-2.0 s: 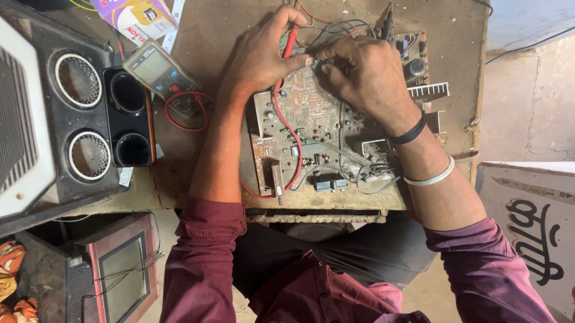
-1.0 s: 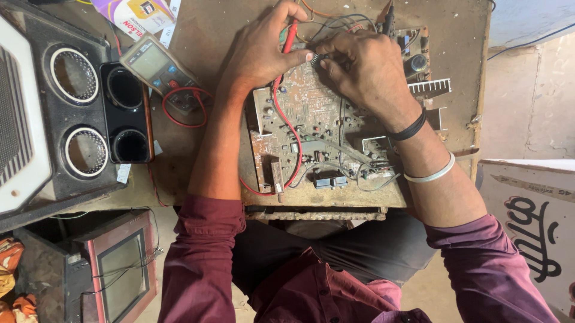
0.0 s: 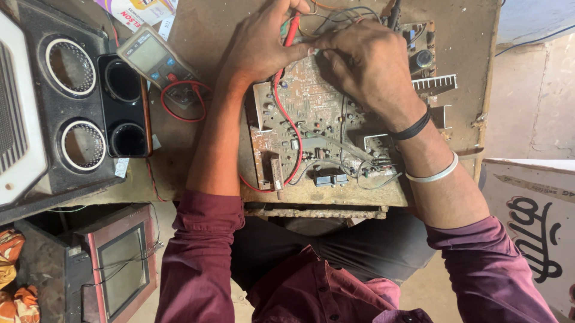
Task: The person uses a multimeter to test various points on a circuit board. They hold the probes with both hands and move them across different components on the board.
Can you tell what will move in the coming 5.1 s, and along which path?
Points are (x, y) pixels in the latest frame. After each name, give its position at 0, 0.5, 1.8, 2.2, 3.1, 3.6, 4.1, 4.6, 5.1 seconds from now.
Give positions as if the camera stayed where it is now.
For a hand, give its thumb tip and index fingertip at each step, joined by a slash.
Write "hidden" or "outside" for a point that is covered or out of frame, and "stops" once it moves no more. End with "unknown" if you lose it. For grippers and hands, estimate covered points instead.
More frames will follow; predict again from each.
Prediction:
black multimeter probe: (394, 17) (395, 18) (395, 24) (395, 24) (419, 10) (420, 20) (417, 22) (414, 23) (420, 18)
left hand: (313, 51)/(301, 8) (308, 50)/(301, 8) (308, 54)/(294, 22) (309, 55)/(296, 21) (316, 46)/(311, 3) (315, 49)/(311, 6) (317, 49)/(313, 7) stops
right hand: (331, 56)/(329, 48) (332, 60)/(324, 51) (336, 60)/(327, 50) (336, 61)/(325, 51) (342, 63)/(335, 48) (339, 60)/(334, 56) (335, 61)/(331, 53) (331, 62)/(334, 48) (339, 56)/(339, 43)

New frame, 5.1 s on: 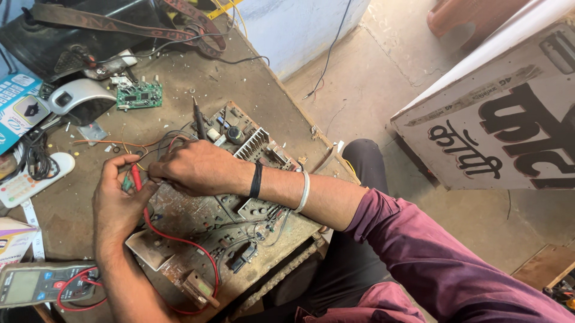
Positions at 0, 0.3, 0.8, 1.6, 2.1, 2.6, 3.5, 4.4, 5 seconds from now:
red multimeter probe: (137, 178) (137, 176) (133, 176) (127, 189) (131, 189) (129, 188) (125, 187) stops
black multimeter probe: (199, 121) (200, 121) (192, 122) (179, 144) hidden hidden (173, 141) stops
left hand: (160, 181)/(134, 158) (160, 180)/(134, 157) (155, 181)/(129, 158) (153, 188)/(117, 173) (155, 187)/(130, 183) (157, 184)/(130, 181) (152, 187)/(116, 173) stops
right hand: (167, 181)/(159, 174) (167, 180)/(161, 174) (169, 183)/(150, 175) (162, 187)/(153, 182) (162, 186)/(152, 185) (159, 187)/(149, 190) (160, 186)/(151, 182) (157, 189)/(149, 184) (157, 187)/(147, 184)

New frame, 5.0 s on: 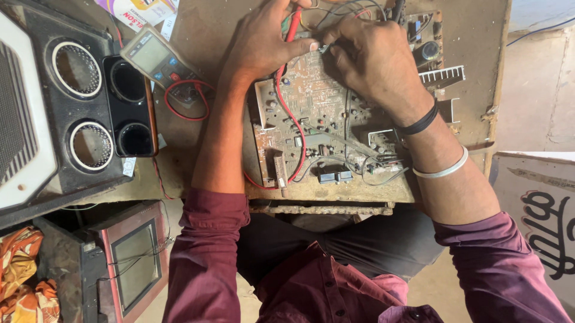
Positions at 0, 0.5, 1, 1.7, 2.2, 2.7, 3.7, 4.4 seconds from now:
red multimeter probe: (294, 26) (292, 26) (293, 27) (295, 28) (293, 29) (293, 33) (293, 42) (292, 45)
left hand: (315, 46)/(302, 3) (314, 45)/(300, 3) (311, 45)/(301, 3) (311, 46)/(301, 3) (312, 52)/(292, 24) unknown
right hand: (334, 51)/(330, 39) (333, 54)/(331, 43) (333, 53)/(331, 44) (335, 55)/(325, 46) (336, 52)/(331, 45) (342, 44)/(341, 34) (340, 55)/(339, 47) (339, 57)/(347, 46)

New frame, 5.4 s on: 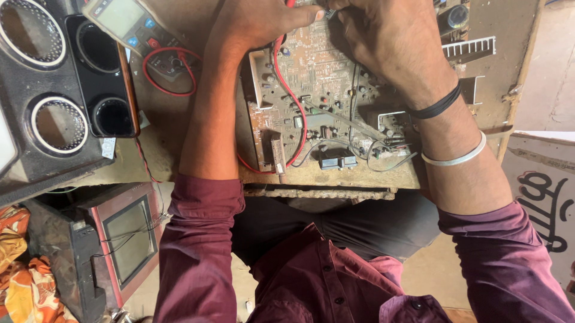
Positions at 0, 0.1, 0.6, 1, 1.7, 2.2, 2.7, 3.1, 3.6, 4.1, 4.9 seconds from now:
red multimeter probe: (290, 4) (291, 3) (289, 3) (291, 2) (291, 3) (291, 3) outside outside outside stops
left hand: (315, 13)/(291, 12) (316, 13)/(293, 11) (315, 14)/(301, 8) (314, 13)/(298, 10) (317, 13)/(287, 15) (316, 13)/(286, 17) (317, 16)/(283, 17) (319, 13)/outside stops
right hand: (351, 16)/(339, 9) (350, 14)/(335, 8) (351, 22)/(333, 10) (349, 19)/(334, 11) (354, 18)/(353, 7) (349, 17)/(348, 6) (345, 23)/(338, 11) (346, 13)/outside stops

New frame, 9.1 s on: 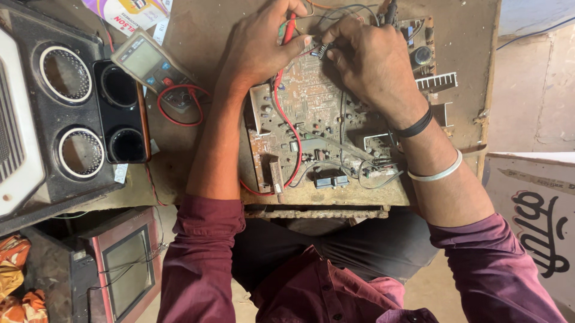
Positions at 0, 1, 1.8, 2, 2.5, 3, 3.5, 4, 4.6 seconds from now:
black multimeter probe: (391, 13) (392, 13) (391, 14) (391, 14) (393, 12) (395, 9) (397, 6) (397, 11) (402, 5)
left hand: (305, 42)/(296, 12) (307, 41)/(298, 12) (307, 43)/(297, 10) (307, 42)/(298, 9) (307, 42)/(299, 11) (308, 41)/(299, 11) (310, 40)/(300, 10) (307, 35)/(300, 9) (308, 29)/(301, 5)
right hand: (330, 52)/(331, 38) (329, 53)/(332, 40) (331, 54)/(332, 41) (329, 54)/(331, 41) (330, 55)/(332, 42) (329, 55)/(332, 42) (332, 53)/(336, 38) (340, 47)/(342, 33) (345, 44)/(345, 28)

